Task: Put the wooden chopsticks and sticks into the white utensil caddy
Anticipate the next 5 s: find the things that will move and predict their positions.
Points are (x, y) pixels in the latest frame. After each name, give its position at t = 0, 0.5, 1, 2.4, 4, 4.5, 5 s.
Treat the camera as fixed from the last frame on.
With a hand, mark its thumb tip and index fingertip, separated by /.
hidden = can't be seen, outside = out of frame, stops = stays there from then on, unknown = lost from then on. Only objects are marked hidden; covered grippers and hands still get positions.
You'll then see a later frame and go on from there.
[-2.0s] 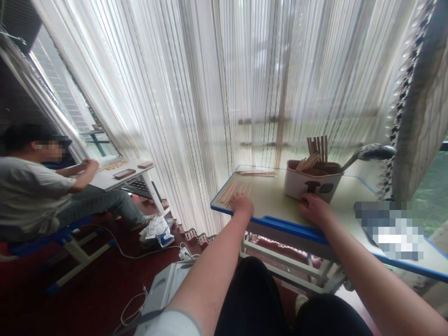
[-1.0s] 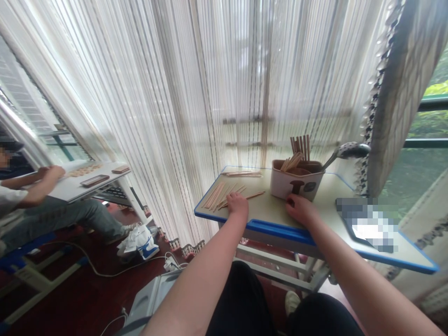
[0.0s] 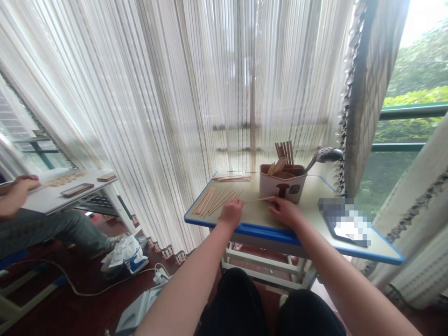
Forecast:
light wooden chopstick: (254, 200) (265, 204) (266, 196) (285, 193) (283, 157) (275, 166) hidden
left hand: (239, 206)/(241, 206) (253, 204)/(255, 205) (258, 199)/(260, 197) (259, 197)/(260, 197) (268, 181)/(258, 169) (268, 180)/(256, 169) (272, 182)/(260, 169)
right hand: (271, 208)/(271, 206) (278, 207)/(274, 207) (275, 202)/(271, 197) (292, 191)/(289, 194) (284, 154)/(282, 158) (275, 155)/(272, 158) (273, 162)/(271, 151)

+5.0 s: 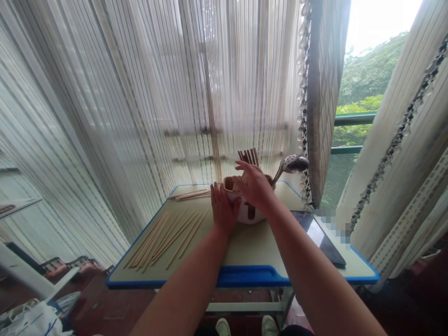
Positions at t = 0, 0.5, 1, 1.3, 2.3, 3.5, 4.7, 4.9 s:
bunch of light wooden chopsticks: hidden hidden (236, 182) (237, 182) (241, 184) (240, 183) (245, 180) (245, 180)
left hand: (239, 200)/(223, 184) (239, 200)/(227, 184) (239, 200)/(227, 184) (240, 200)/(227, 184) (240, 200)/(229, 185) (240, 200)/(229, 185) (244, 200)/(233, 183) (230, 197)/(214, 183)
right hand: (237, 177)/(233, 163) (234, 179)/(236, 178) (236, 174)/(232, 174) (242, 177)/(231, 173) (242, 177)/(242, 177) (244, 173)/(238, 170) (256, 224)/(249, 212) (255, 228)/(253, 217)

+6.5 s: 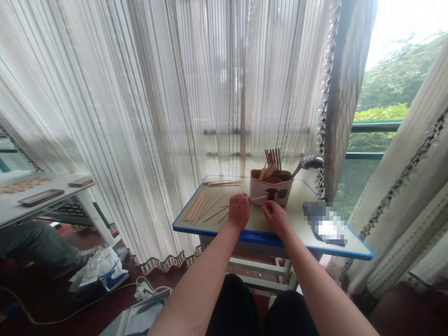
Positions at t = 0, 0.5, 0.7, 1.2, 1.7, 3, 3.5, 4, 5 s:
light wooden chopstick: (251, 201) (260, 203) (263, 202) (268, 202) (282, 170) (268, 166) (266, 164) (264, 162) hidden
light wooden chopstick: (218, 212) (218, 212) (218, 212) (218, 212) (218, 212) (218, 212) (218, 212) (218, 212) (230, 199)
left hand: (249, 201)/(249, 200) (252, 204)/(252, 203) (250, 204)/(251, 203) (250, 204)/(251, 204) (248, 197)/(250, 191) (236, 203)/(236, 204) (236, 202)/(236, 204) (236, 202)/(235, 203) (243, 195)/(243, 196)
right hand: (265, 208)/(264, 203) (271, 205)/(268, 203) (279, 203)/(276, 201) (278, 202)/(277, 202) (299, 165)/(294, 169) (269, 164)/(267, 169) (269, 158)/(268, 163) (268, 155)/(269, 159) (263, 185)/(261, 185)

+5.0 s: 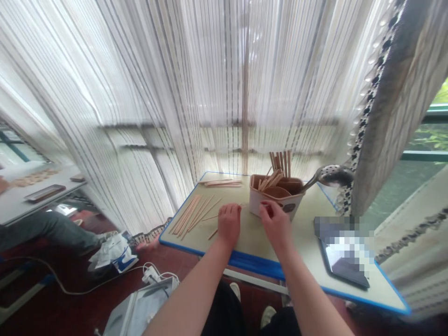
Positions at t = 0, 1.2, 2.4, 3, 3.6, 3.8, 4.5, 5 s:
light wooden chopstick: (223, 215) (313, 182) (268, 182) hidden hidden hidden hidden hidden
right hand: (263, 205)/(262, 203) (347, 176)/(335, 173) (270, 171)/(269, 174) (252, 185)/(254, 187) (247, 182)/(259, 185) (250, 188)/(260, 188) (261, 183)/(265, 187) (264, 188)/(269, 187)

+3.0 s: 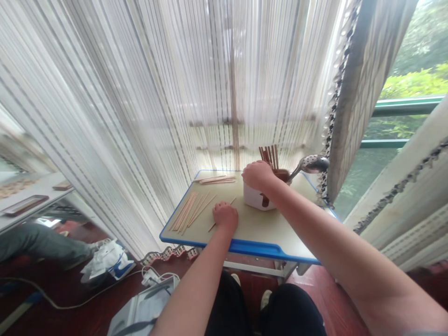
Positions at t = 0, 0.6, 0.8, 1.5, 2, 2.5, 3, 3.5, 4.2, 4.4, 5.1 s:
right hand: (244, 177)/(246, 179) (240, 175)/(250, 177) (243, 181)/(252, 180) (253, 175)/(256, 178) (255, 179)/(260, 179) (248, 170)/(244, 166) (269, 174)/(264, 166) (274, 171)/(270, 170) (270, 165)/(269, 167) (272, 168)/(270, 171) (269, 169)/(266, 169)

